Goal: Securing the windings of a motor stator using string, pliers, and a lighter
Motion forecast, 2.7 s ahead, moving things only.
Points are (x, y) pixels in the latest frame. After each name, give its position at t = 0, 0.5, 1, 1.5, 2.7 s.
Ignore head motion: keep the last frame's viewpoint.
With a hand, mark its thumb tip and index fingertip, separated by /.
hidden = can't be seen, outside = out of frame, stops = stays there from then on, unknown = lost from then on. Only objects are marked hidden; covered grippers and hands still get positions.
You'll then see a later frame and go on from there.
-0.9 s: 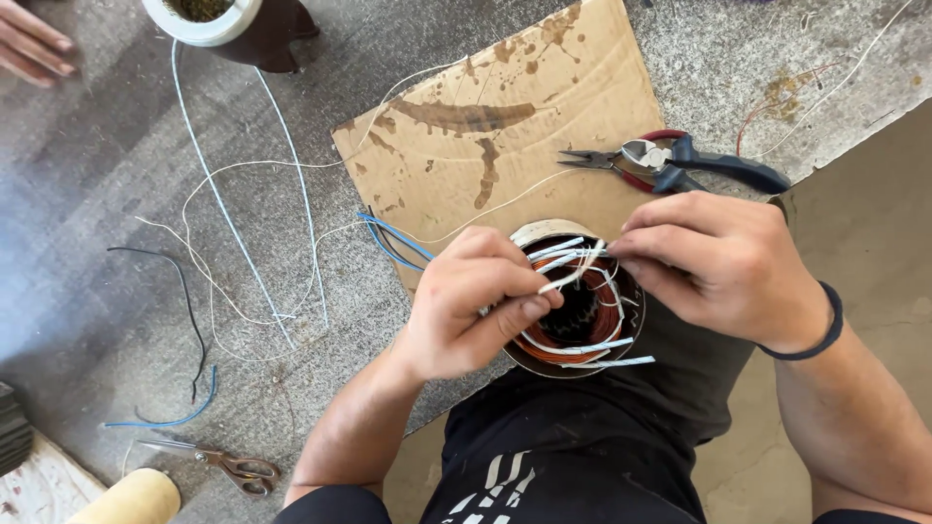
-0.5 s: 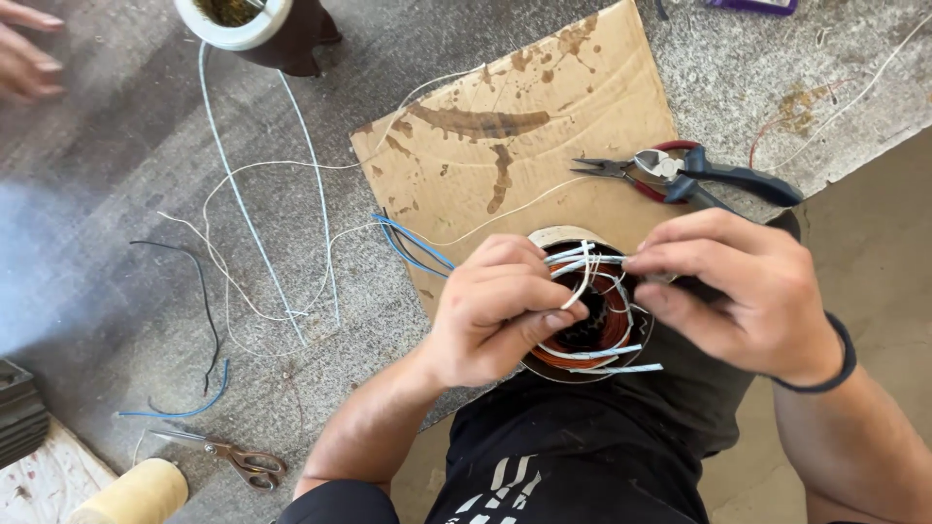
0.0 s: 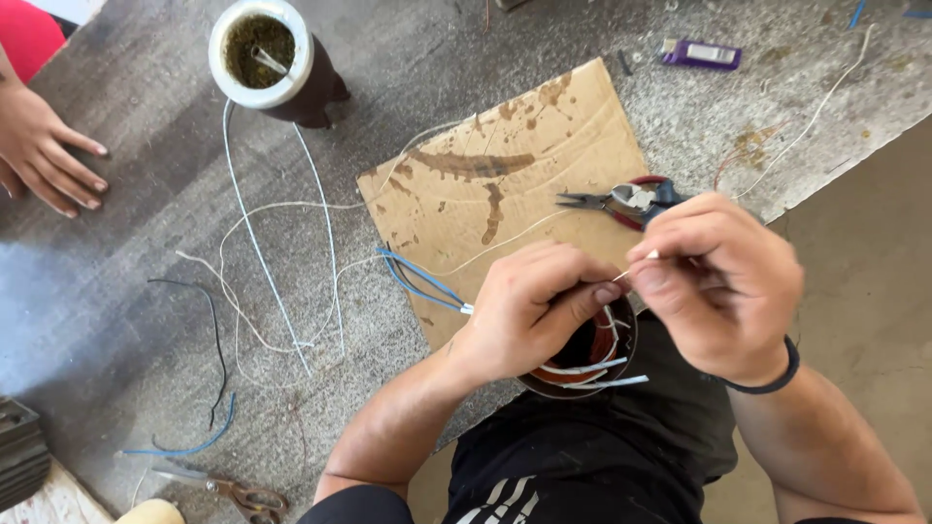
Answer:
purple lighter: (700, 54) (693, 53) (734, 279) (709, 297) (712, 294)
white sleeved stator lead wire: (629, 271) (646, 246) (676, 262) stops
left hand: (614, 295)/(615, 287) (629, 277)/(638, 283) (652, 280)/(653, 280) (652, 279)/(655, 291) (649, 283)/(645, 294)
right hand: (640, 259)/(642, 257) (673, 89)/(690, 37) (756, 273)/(750, 210) (720, 300)/(706, 263) (711, 272)/(701, 261)

